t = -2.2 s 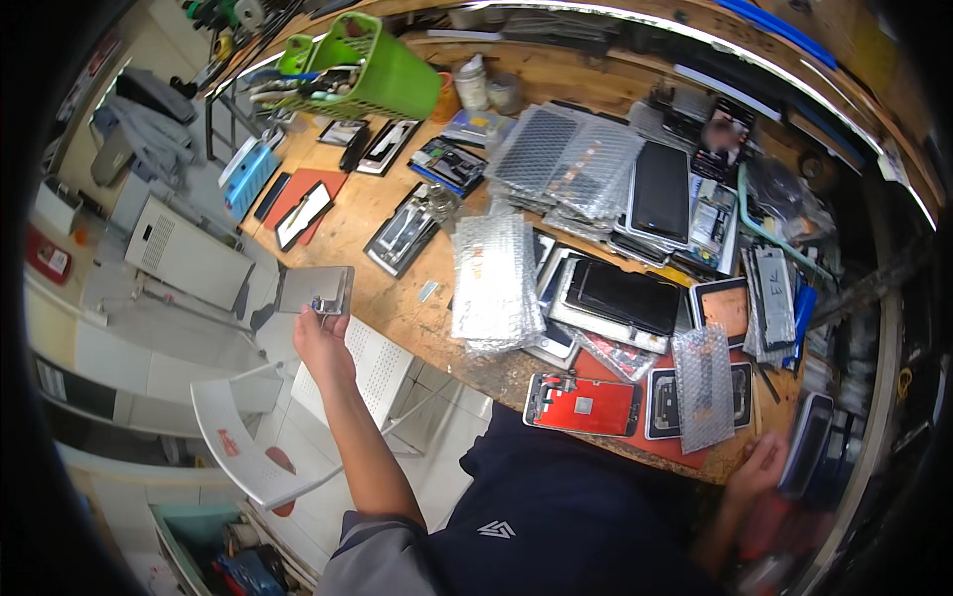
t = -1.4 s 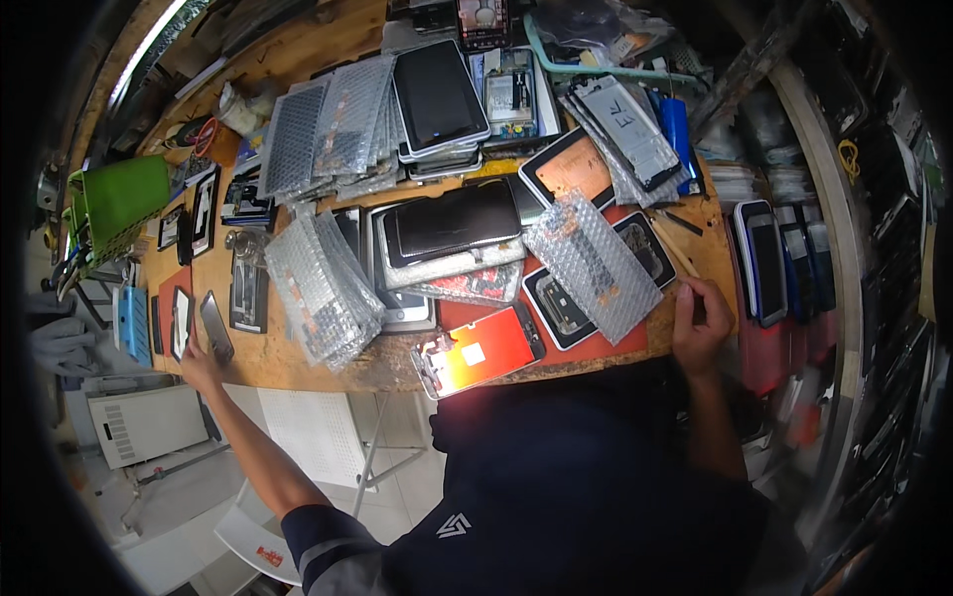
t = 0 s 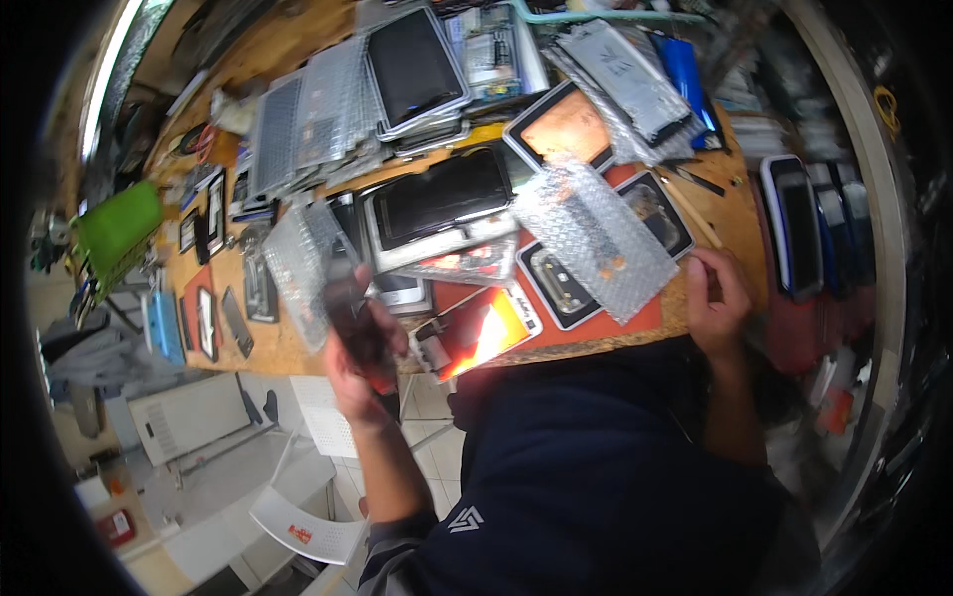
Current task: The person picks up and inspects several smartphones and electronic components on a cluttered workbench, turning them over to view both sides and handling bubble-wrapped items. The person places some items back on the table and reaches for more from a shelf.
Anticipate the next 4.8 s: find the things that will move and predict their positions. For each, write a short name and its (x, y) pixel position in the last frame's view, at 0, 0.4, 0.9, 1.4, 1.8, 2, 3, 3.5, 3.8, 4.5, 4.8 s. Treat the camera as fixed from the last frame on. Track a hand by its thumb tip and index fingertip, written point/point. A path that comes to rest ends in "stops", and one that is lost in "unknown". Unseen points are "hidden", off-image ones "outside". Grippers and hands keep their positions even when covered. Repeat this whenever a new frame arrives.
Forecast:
black phone screen with red backing: (360, 334) (371, 294) (374, 298) (429, 257) (430, 263) (432, 264) (424, 269) (381, 322) (390, 323) (379, 330) (386, 326)
left hand: (355, 372)/(364, 267) (321, 307)/(390, 234) (322, 319)/(396, 236) (414, 283)/(400, 258) (410, 291)/(386, 256) (412, 295)/(386, 254) (400, 300)/(380, 257) (366, 296)/(405, 246) (377, 295)/(424, 248) (368, 298)/(418, 257) (375, 295)/(411, 255)

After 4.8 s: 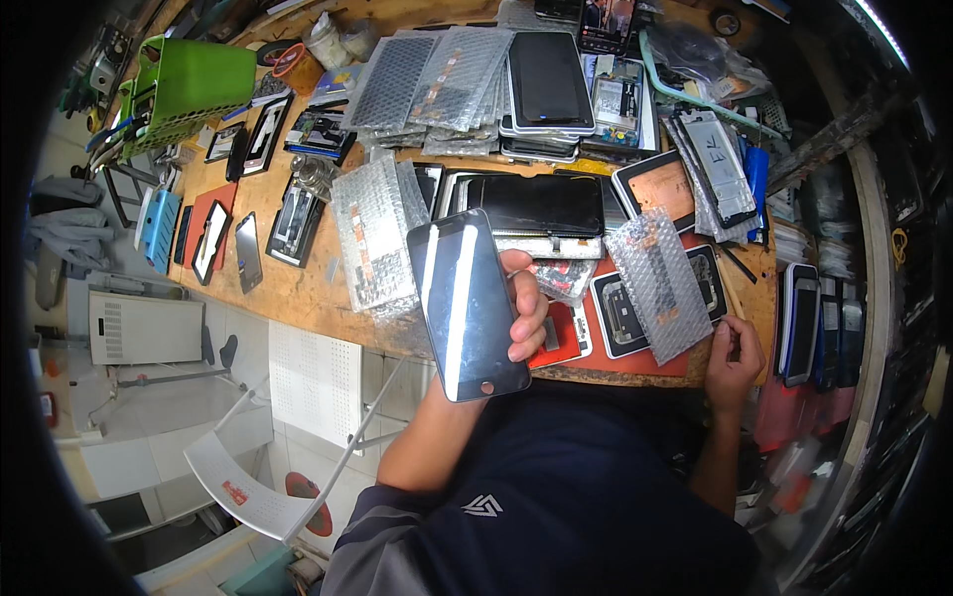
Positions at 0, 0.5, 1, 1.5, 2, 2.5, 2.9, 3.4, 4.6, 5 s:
black phone screen with red backing: (468, 305) (471, 303) (474, 305) (476, 306) (480, 304) (556, 289) (553, 288) (550, 299) (555, 266) (558, 269)
left hand: (464, 272)/(527, 246) (476, 275)/(529, 254) (484, 283)/(542, 255) (482, 279)/(544, 256) (482, 275)/(542, 254) (537, 284)/(532, 247) (536, 288)/(519, 241) (523, 281)/(534, 259) (501, 283)/(524, 280) (507, 283)/(530, 272)

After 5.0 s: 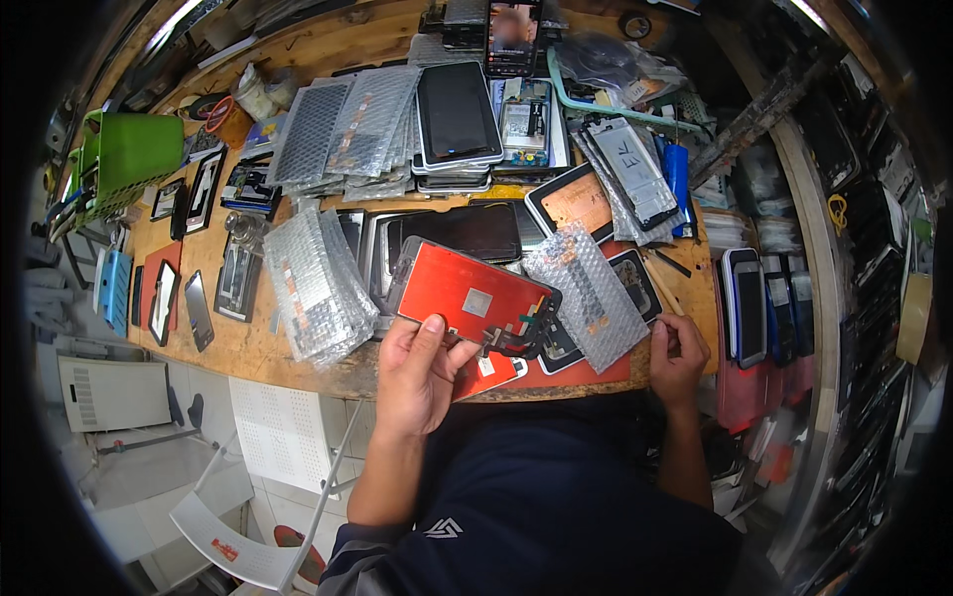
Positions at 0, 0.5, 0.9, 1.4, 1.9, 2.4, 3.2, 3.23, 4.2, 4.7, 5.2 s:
black phone screen with red backing: (475, 298) (477, 306) (481, 306) (481, 306) (480, 306) (180, 317) (200, 304) stops
white phone screen with red backing: (488, 371) (488, 371) (488, 371) (488, 371) (488, 371) (488, 371) (488, 371) (488, 371) (513, 307) (518, 291) (516, 290)
left hand: (431, 317)/(452, 304) (427, 320)/(448, 301) (431, 322)/(451, 300) (432, 328)/(455, 310) (431, 323)/(454, 308) (156, 318)/(165, 311) (324, 403)/(312, 372) (375, 418)/(357, 372) (509, 390)/(403, 324) (491, 364)/(476, 315) (483, 362)/(469, 313)
right hand: (662, 324)/(662, 319) (661, 325)/(661, 319) (661, 325)/(661, 319) (662, 324)/(662, 318) (663, 324)/(663, 319) (668, 320)/(668, 315) (661, 324)/(663, 319) (661, 324)/(664, 318) (519, 367)/(505, 354) (564, 325)/(547, 331) (568, 321)/(546, 335)

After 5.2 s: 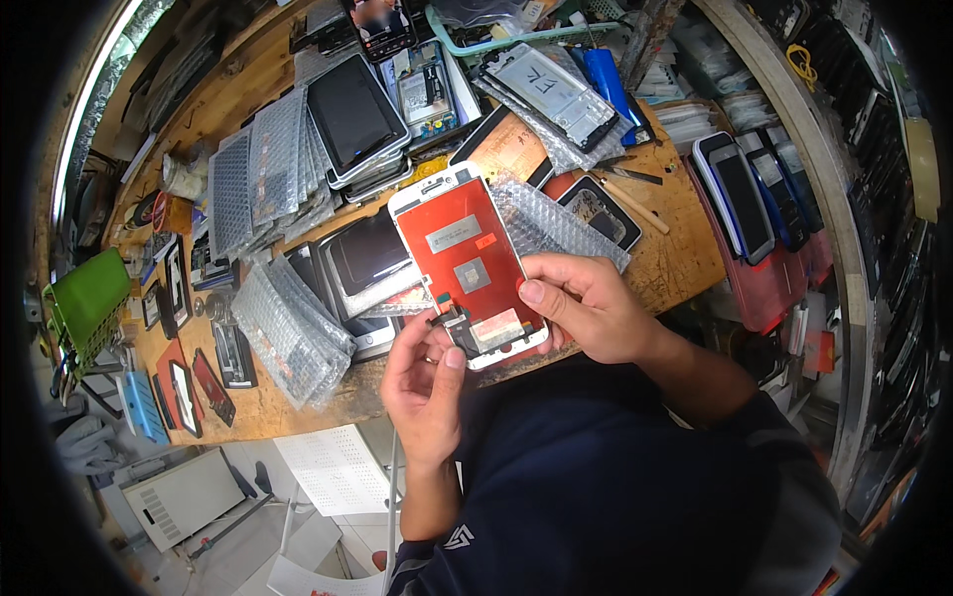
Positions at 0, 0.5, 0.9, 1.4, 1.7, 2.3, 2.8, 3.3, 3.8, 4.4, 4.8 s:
white phone screen with red backing: (469, 267) (472, 267) (467, 267) (462, 249) (393, 171) (389, 184) (397, 181) (409, 182) (409, 190) (389, 185) (384, 188)
left hand: (458, 354)/(428, 308) (458, 354)/(429, 308) (458, 357)/(429, 311) (451, 334)/(409, 277) (343, 153)/(393, 116) (308, 190)/(374, 125) (312, 191)/(396, 120) (320, 187)/(415, 123) (323, 189)/(407, 125) (314, 188)/(367, 124) (305, 201)/(352, 130)
right hand: (524, 285)/(511, 305) (528, 288)/(510, 304) (526, 291)/(503, 300) (518, 275)/(503, 278) (433, 209)/(417, 177) (481, 236)/(485, 218) (483, 239)/(491, 203) (479, 252)/(497, 213) (476, 266)/(500, 217) (480, 235)/(474, 221) (479, 229)/(471, 223)

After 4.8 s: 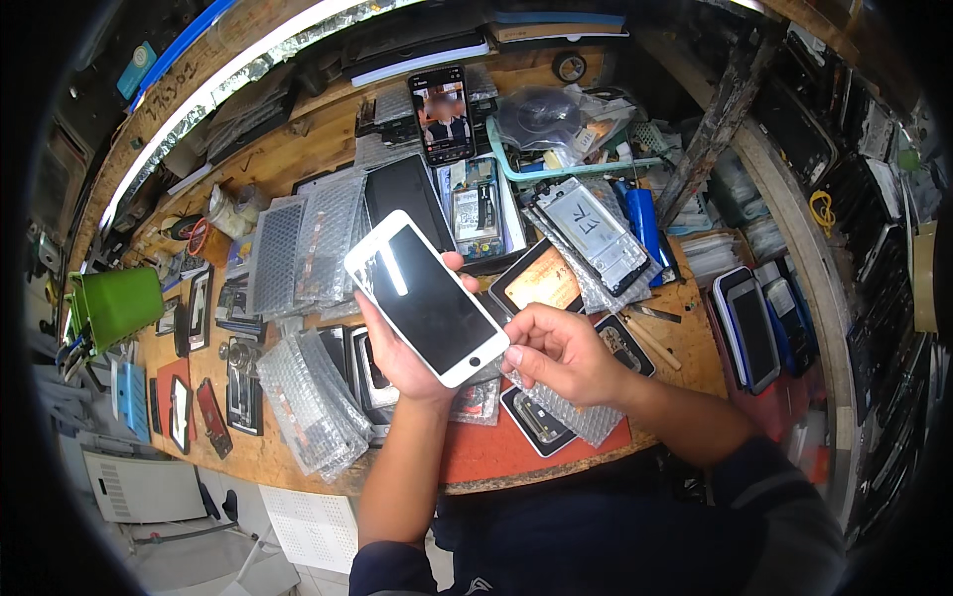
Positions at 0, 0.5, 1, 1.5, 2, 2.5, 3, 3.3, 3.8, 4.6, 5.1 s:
white phone screen with red backing: (427, 298) (426, 300) (426, 304) (425, 310) (428, 308) (418, 304) (518, 329) (517, 331) (513, 339) stops
left hand: (353, 295)/(408, 241) (355, 301)/(406, 245) (350, 312)/(403, 250) (350, 322)/(395, 257) (351, 321)/(402, 256) (342, 326)/(405, 253) (456, 328)/(527, 289) (460, 325)/(532, 299) (470, 323)/(528, 300) (460, 312)/(531, 308) (474, 315)/(528, 313)
right hand: (510, 356)/(504, 349) (508, 349)/(495, 347) (512, 348)/(503, 349) (514, 349)/(511, 353) (513, 352)/(514, 355) (510, 346)/(512, 322) (555, 291)/(565, 266) (554, 287)/(564, 271) (544, 303)/(570, 282) (547, 296)/(558, 280) (531, 320)/(560, 283)

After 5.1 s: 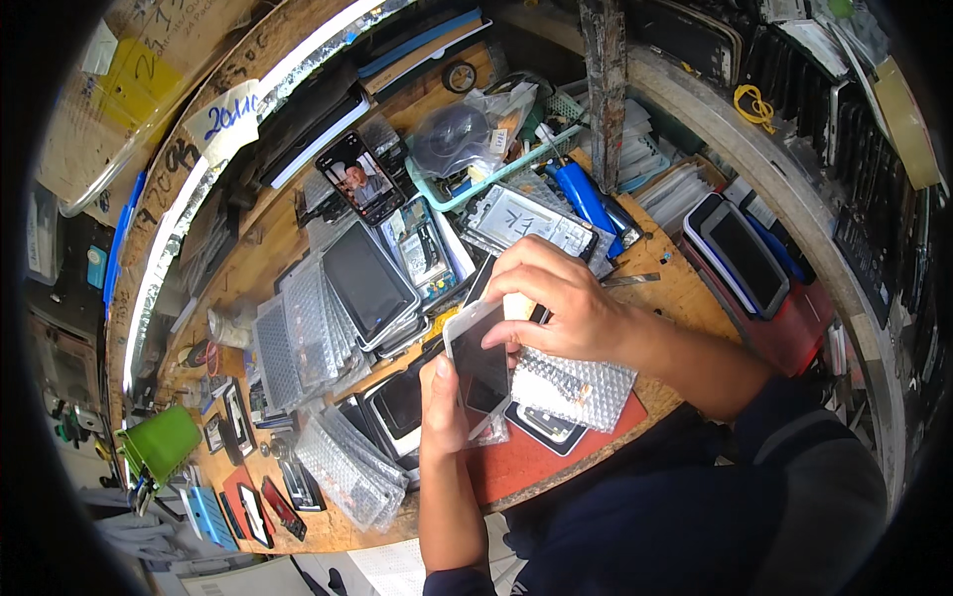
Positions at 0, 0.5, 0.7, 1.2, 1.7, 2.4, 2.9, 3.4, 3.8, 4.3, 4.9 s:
left hand: (437, 356)/(496, 330) (447, 354)/(503, 327) (447, 353)/(501, 324) (450, 353)/(504, 324) (452, 352)/(507, 327) (452, 351)/(507, 329) (450, 351)/(506, 328) (426, 348)/(479, 309) (430, 349)/(479, 310) (438, 360)/(492, 326) (441, 377)/(477, 323)
right hand: (490, 341)/(500, 300) (495, 354)/(509, 296) (493, 361)/(506, 295) (492, 362)/(509, 295) (493, 362)/(512, 296) (492, 361)/(515, 296) (492, 361)/(515, 300) (484, 350)/(473, 292) (484, 344)/(489, 303) (489, 340)/(508, 323) (498, 344)/(514, 331)

